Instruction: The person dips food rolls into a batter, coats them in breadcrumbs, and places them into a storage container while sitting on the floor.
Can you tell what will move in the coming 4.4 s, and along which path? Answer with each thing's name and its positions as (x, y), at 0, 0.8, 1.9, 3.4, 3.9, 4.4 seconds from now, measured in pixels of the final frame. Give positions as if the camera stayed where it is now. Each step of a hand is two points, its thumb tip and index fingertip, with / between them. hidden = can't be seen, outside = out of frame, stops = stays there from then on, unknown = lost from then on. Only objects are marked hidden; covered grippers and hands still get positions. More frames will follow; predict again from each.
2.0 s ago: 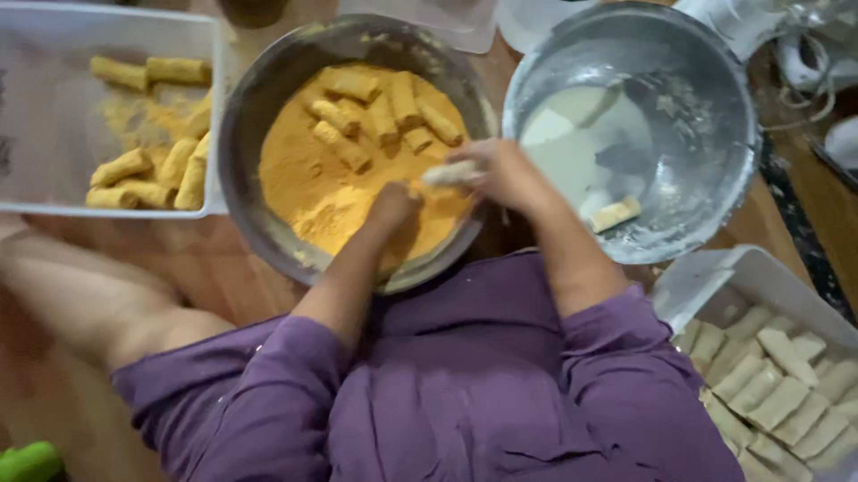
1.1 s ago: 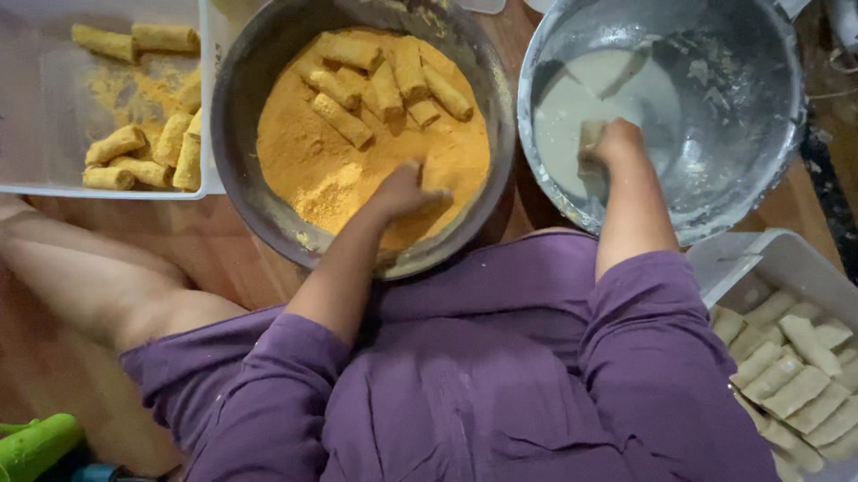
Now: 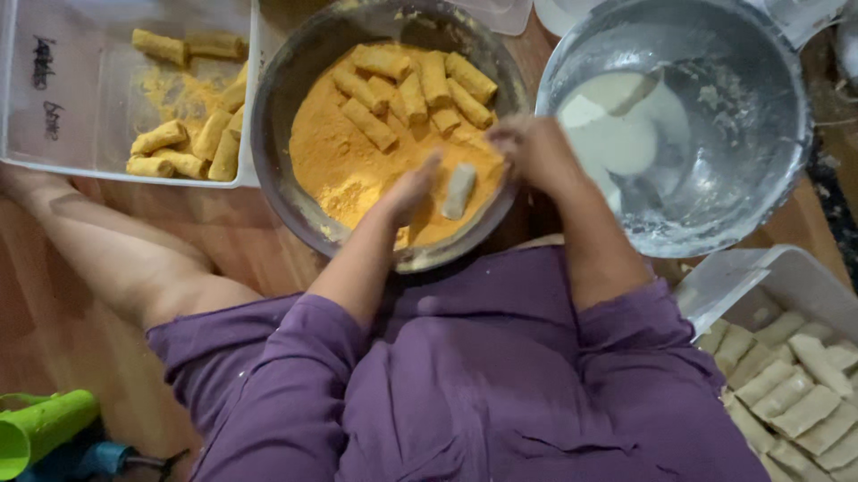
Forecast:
food roll: (459, 190) (458, 177) (458, 167) hidden (346, 143) (345, 151)
left hand: (445, 162)/(439, 186) (432, 156)/(441, 158) (431, 167)/(421, 180) (334, 150)/(301, 142) (310, 136)/(313, 129) (330, 145)/(320, 139)
right hand: (492, 145)/(486, 137) (617, 94)/(613, 86) (605, 95)/(598, 94) unknown

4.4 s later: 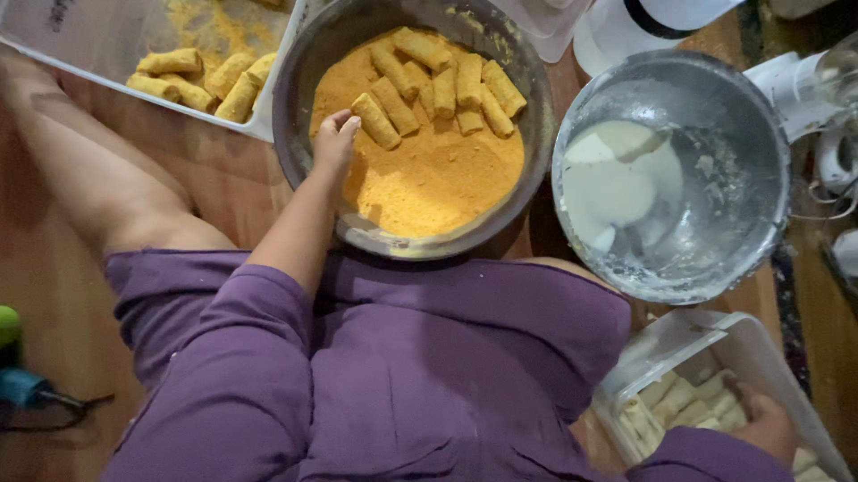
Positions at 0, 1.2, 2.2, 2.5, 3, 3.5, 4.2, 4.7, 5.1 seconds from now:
bunch of pale rolls: (717, 406) (771, 396) (610, 195) (610, 195) (610, 195) (610, 195) (610, 195) (610, 195) hidden
bunch of pale rolls: hidden hidden hidden hidden (672, 393) (653, 403) (684, 411) (703, 228) (657, 175)
left hand: (357, 120)/(347, 112) (412, 119)/(405, 117) (409, 220)/(401, 202) (409, 217)/(399, 200) (408, 215)/(401, 195) (401, 220)/(398, 202) stops
right hand: (795, 378)/(815, 387) (780, 396)/(810, 407) (678, 230)/(701, 206) (781, 399)/(801, 396) (694, 409)/(698, 414) (660, 406)/(658, 419) (660, 417)/(685, 421) (709, 221)/(733, 227) (583, 191)/(604, 178)

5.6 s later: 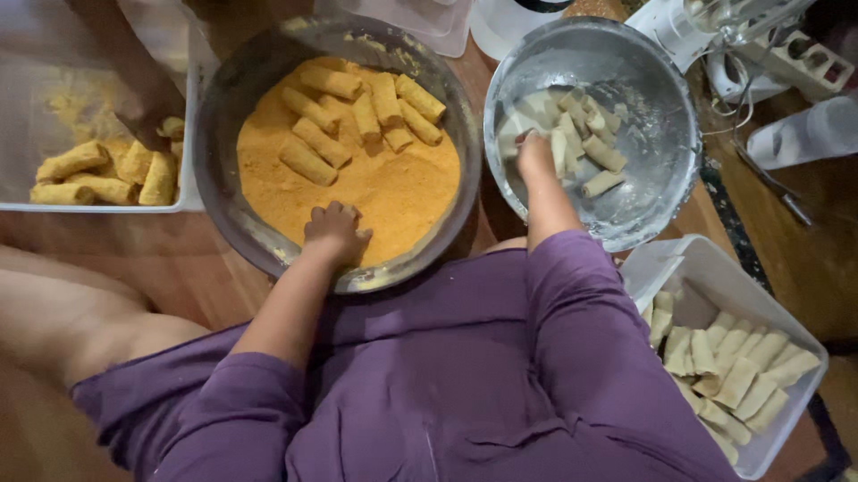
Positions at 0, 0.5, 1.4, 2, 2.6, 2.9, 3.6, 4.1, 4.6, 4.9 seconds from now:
food roll: (523, 139) (536, 142) (384, 214) (387, 219) (389, 225) (387, 221) (334, 149) (338, 190) stops
food roll: hidden hidden (537, 156) (537, 156) (518, 139) (511, 144) (540, 129) (551, 106) (417, 195) (410, 192)
left hand: (371, 234)/(356, 221) (370, 235)/(357, 222) (386, 184)/(386, 202) (363, 187)/(346, 190) (398, 206)/(379, 191) (376, 186)/(368, 194) (334, 150)/(330, 158) (409, 214)/(390, 200) (412, 204)/(392, 194) (414, 206)/(396, 177)
right hand: (513, 155)/(518, 148) (520, 137)/(525, 140) (446, 171)/(434, 165) (544, 150)/(559, 138) (508, 154)/(524, 141) (515, 159)/(519, 142) (542, 114)/(523, 124) (533, 131)/(560, 83) (491, 127)/(488, 122) (523, 157)/(540, 144)

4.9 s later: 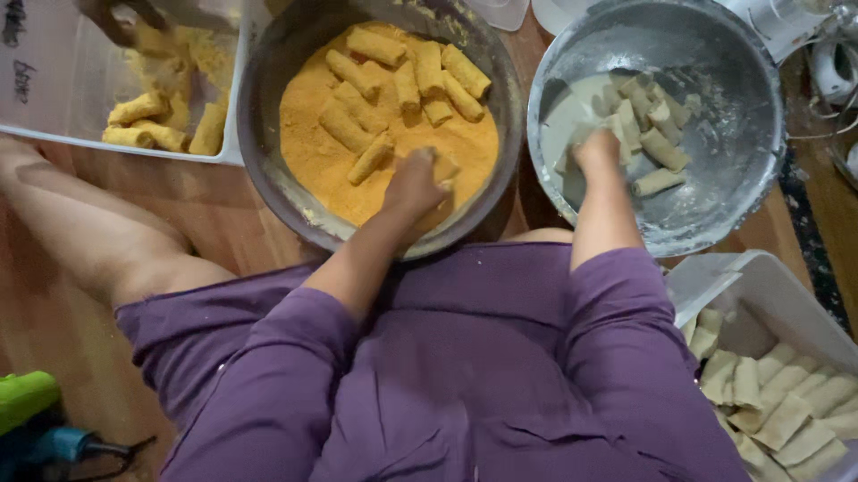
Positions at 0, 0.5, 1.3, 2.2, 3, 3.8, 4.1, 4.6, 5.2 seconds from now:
food roll: (442, 169) (415, 147) (358, 103) stops
food roll: hidden (559, 122) (536, 116) (457, 181) (345, 75) (327, 91) stops
food roll: hidden hidden hidden (588, 142) (612, 125) (455, 171) (453, 180) (448, 177) (367, 73)
food roll: hidden hidden hidden hidden hidden hidden (619, 115) (593, 128) (628, 88)
left hand: (445, 183)/(431, 152) (457, 204)/(443, 180) (455, 187)/(450, 168) (444, 149)/(438, 144) (374, 97)/(329, 83) (454, 187)/(443, 161) (440, 152)/(432, 145) (462, 199)/(436, 178) (356, 99)/(358, 104)
right hand: (573, 146)/(594, 133) (553, 137)/(555, 135) (533, 139)/(533, 106) (595, 148)/(599, 139) (625, 101)/(608, 103) (613, 103)/(620, 85) (611, 128)/(630, 118) (602, 137)/(605, 129) (616, 97)/(651, 68)

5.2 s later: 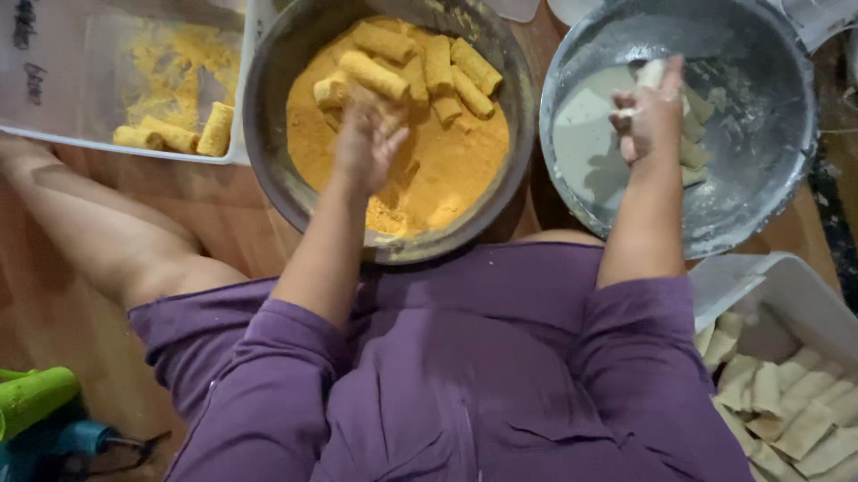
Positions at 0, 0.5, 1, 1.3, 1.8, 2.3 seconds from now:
food roll: (645, 86) (471, 174) (462, 179) (453, 176) (470, 144) (467, 61)
food roll: (693, 154) (693, 154) (655, 138) (636, 156) (593, 130) (580, 89)
left hand: (362, 101)/(364, 105) (467, 168)/(454, 173) (449, 160)/(438, 149) (454, 158)/(461, 147) (478, 164)/(468, 151) (451, 193)/(432, 176)
right hand: (632, 94)/(670, 63) (556, 105)/(547, 97) (663, 136)/(677, 136) (652, 147)/(659, 148) (592, 131)/(591, 122) (567, 127)/(580, 68)

